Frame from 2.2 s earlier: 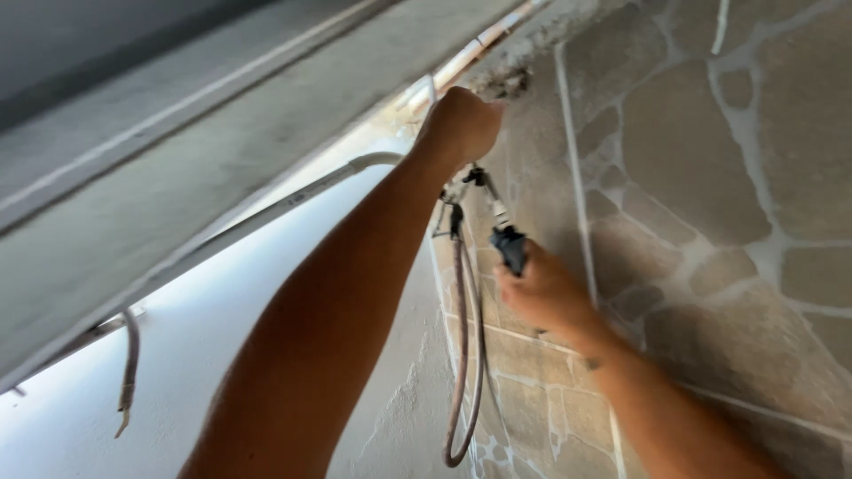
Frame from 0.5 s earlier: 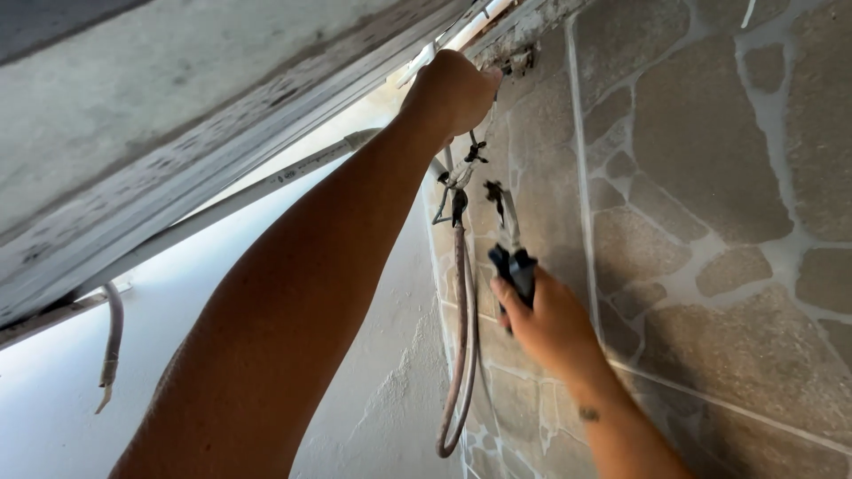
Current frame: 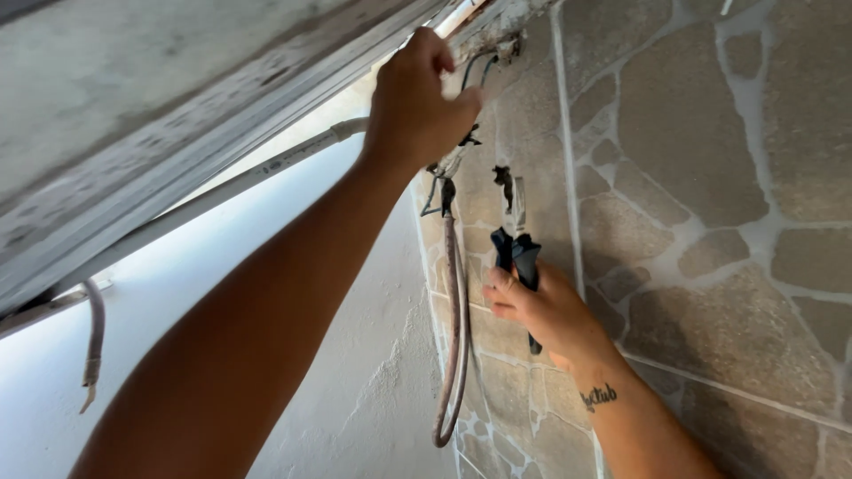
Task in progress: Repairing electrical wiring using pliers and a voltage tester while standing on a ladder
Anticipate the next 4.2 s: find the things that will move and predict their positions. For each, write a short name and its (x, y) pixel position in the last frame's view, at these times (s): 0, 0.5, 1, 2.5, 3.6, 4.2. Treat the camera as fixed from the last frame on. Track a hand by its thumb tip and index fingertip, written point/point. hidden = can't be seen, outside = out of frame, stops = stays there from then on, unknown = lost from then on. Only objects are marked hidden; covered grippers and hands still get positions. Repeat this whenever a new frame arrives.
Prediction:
pliers with dark blue handles: (516, 242) (547, 251) (549, 250) (539, 208) (500, 150) (512, 152)
white wire bundle with black tape: (453, 158) (479, 133) (449, 165) (462, 155) (444, 154) (458, 151)
left hand: (473, 98)/(450, 75) (484, 146)/(466, 169) (434, 193)/(417, 218) (468, 169)/(450, 161) (444, 161)/(437, 162) (455, 150)/(444, 154)
right hand: (489, 271)/(492, 257) (517, 277)/(519, 271) (515, 278)/(520, 273) (507, 230)/(508, 238) (512, 169)/(548, 183) (505, 205)/(542, 207)

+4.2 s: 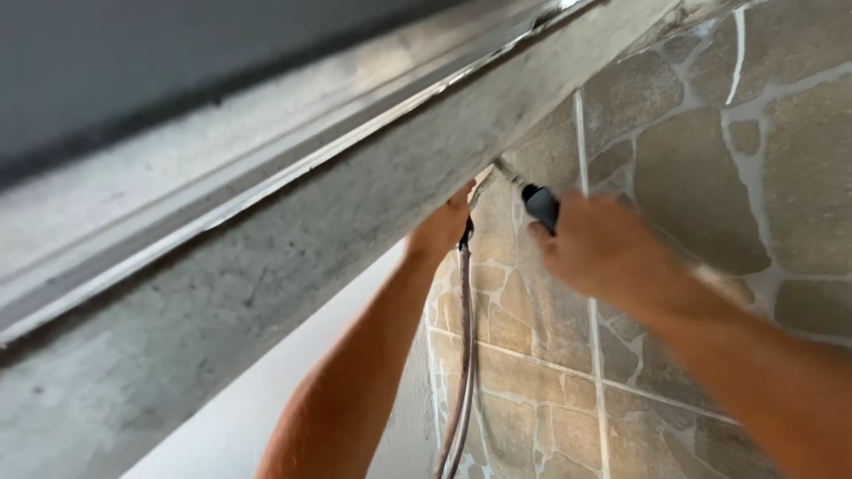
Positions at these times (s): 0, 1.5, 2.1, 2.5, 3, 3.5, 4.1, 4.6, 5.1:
pliers with dark blue handles: (535, 198) (535, 209) (519, 230) (515, 238) (502, 215) (510, 211) (550, 149) (542, 160) (538, 182)
white wire bundle with black tape: (475, 194) (496, 186) (487, 193) (479, 188) (457, 190) (456, 194) (461, 206) (472, 214) (463, 219)
left hand: (476, 194)/(462, 196) (474, 200)/(478, 195) (477, 202)/(477, 198) (471, 196)/(469, 191) (459, 192)/(457, 188) (460, 194)/(457, 182) (465, 217)/(462, 213) (462, 226)/(476, 223) (453, 222)/(465, 222)
right hand: (528, 246)/(560, 250) (536, 234)/(554, 260) (506, 249)/(515, 276) (510, 260)/(528, 261) (511, 244)/(530, 245) (516, 236)/(538, 249) (617, 171)/(602, 112) (601, 143)/(563, 100) (584, 172)/(565, 121)

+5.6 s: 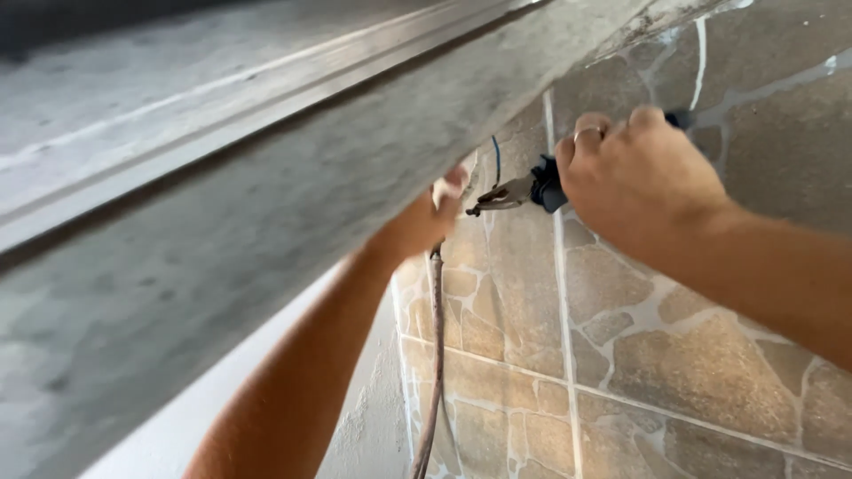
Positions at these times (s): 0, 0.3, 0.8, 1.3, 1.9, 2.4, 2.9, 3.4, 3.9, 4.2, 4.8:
pliers with dark blue handles: (543, 185) (544, 204) (519, 192) (533, 172) (498, 198) (490, 207) (483, 207) (510, 244) (510, 254) (512, 263) (520, 269)
white wire bundle with black tape: (459, 214) (461, 216) (461, 216) (470, 195) (425, 197) (432, 198) (437, 192) (479, 175) (484, 185) (485, 198) (497, 198)
thin blue wire: (498, 160) (500, 140) (485, 144) (496, 138) (465, 133) (450, 150) (475, 138) (527, 148) (532, 153) (526, 159) (533, 162)
left hand: (461, 192)/(451, 173) (518, 164)/(480, 162) (488, 166)/(442, 168) (454, 214)/(463, 198) (429, 191)/(423, 184) (434, 193)/(425, 192) (432, 190)/(425, 190) (475, 182)/(469, 171) (461, 183)/(460, 187) (470, 195)/(460, 203) (475, 200)/(467, 200)
right hand: (621, 173)/(608, 140) (602, 205)/(601, 151) (565, 165)/(565, 156) (585, 144)/(573, 123) (506, 238)/(533, 261) (502, 225)/(521, 244) (486, 244)/(519, 260) (496, 292)/(486, 283) (495, 302)/(486, 296) (497, 308)/(492, 300) (502, 304)/(503, 314)

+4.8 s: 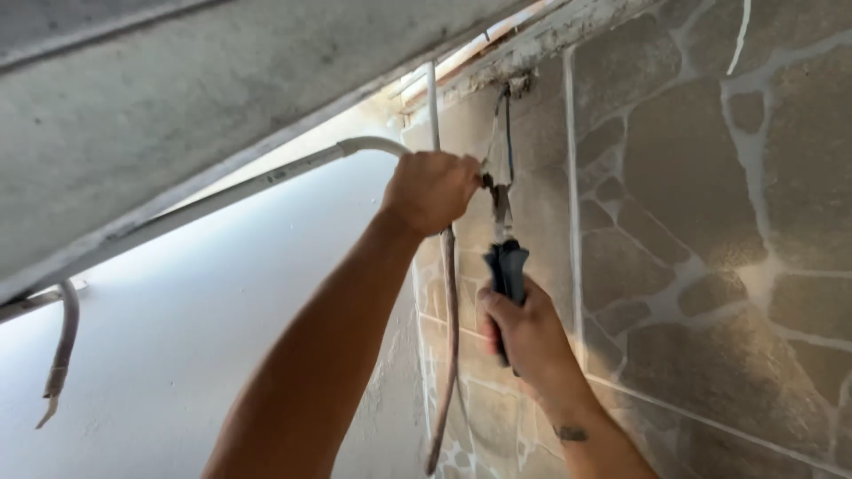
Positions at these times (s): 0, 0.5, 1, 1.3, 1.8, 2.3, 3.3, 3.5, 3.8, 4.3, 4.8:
pliers with dark blue handles: (505, 255) (507, 238) (494, 268) (496, 263) (485, 240) (506, 257) (523, 306) (522, 303) (530, 298) (529, 280) (520, 297)
white wire bundle with black tape: (481, 178) (484, 180) (476, 184) (469, 179) (461, 176) (476, 181) (498, 213) (504, 211) (505, 215) (496, 195) (496, 200)
left hand: (470, 179)/(462, 180) (475, 195)/(459, 195) (467, 198)/(452, 191) (469, 190)/(454, 185) (464, 185)/(454, 185) (483, 187)/(494, 192) (507, 223)/(502, 212) (510, 219)/(501, 218) (507, 224)/(492, 227) (483, 212)/(485, 210) (492, 211)/(493, 199)
right hand: (483, 291)/(483, 302) (483, 251)/(484, 268) (473, 280)/(486, 309) (496, 289)/(460, 286) (500, 265)/(451, 267) (510, 295)/(473, 292) (493, 336)/(498, 349) (491, 332)/(501, 340) (501, 332)/(538, 315) (502, 307)/(537, 288) (509, 331)/(493, 338)

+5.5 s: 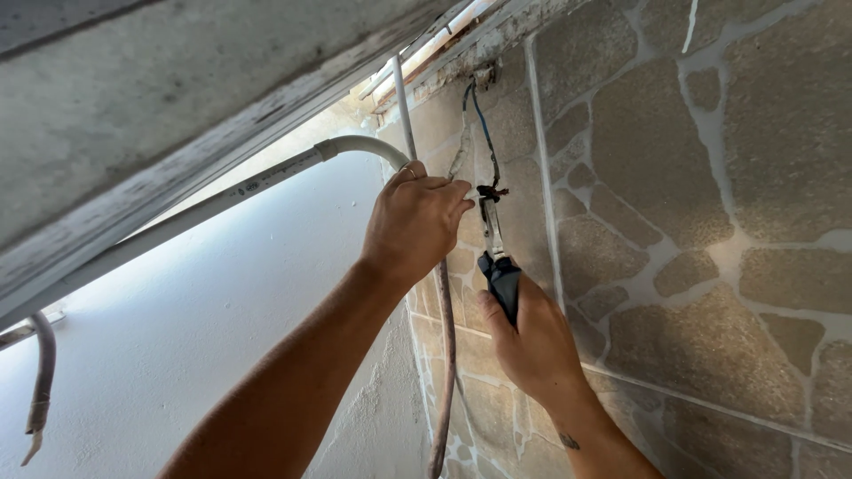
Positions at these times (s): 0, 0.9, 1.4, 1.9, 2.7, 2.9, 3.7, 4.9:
pliers with dark blue handles: (498, 267) (486, 270) (471, 279) (454, 304) (486, 242) (486, 245) (460, 199) (465, 211)
white wire bundle with black tape: (475, 193) (464, 201) (456, 199) (436, 203) (424, 201) (433, 201) (434, 188) (435, 169)
left hand: (470, 203)/(457, 211) (457, 210)/(461, 202) (453, 209)/(455, 197) (432, 203)/(434, 204) (415, 202)/(430, 191) (428, 211)/(437, 197) (424, 207)/(432, 193) (432, 167)/(436, 148)
right hand: (486, 292)/(493, 274) (472, 300)/(483, 285) (446, 316)/(446, 309) (425, 342)/(418, 332) (489, 280)/(491, 271) (490, 278)/(495, 293) (459, 229)/(475, 231) (453, 234)/(460, 250)

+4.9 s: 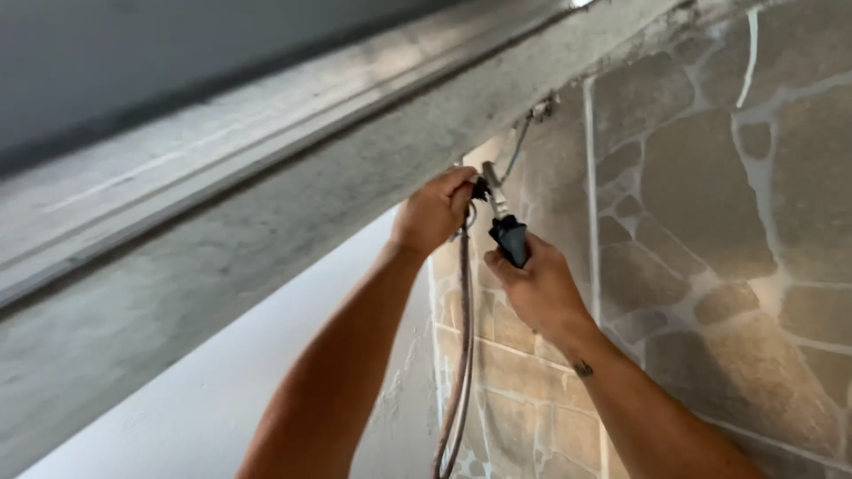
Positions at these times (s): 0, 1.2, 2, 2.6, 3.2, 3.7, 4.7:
pliers with dark blue handles: (507, 230) (581, 273) (658, 346) (648, 357) (636, 384) (597, 382) (570, 145)
white wire bundle with black tape: (474, 189) (446, 191) (489, 192) stops
thin blue wire: (516, 149) (522, 161) (519, 138) (516, 120) (534, 150) (537, 134) (542, 102)
left hand: (471, 187)/(476, 169) (459, 201)/(445, 191) (535, 128)/(529, 137) (542, 115)/(566, 137) (538, 190)/(548, 228) (616, 83)/(567, 94) (534, 113)/(520, 139)
right hand: (494, 251)/(498, 267) (551, 290)/(553, 305) (616, 355)/(604, 356) (610, 365)/(597, 364) (582, 375)/(576, 368) (552, 384)/(542, 371) (544, 171)/(562, 175)

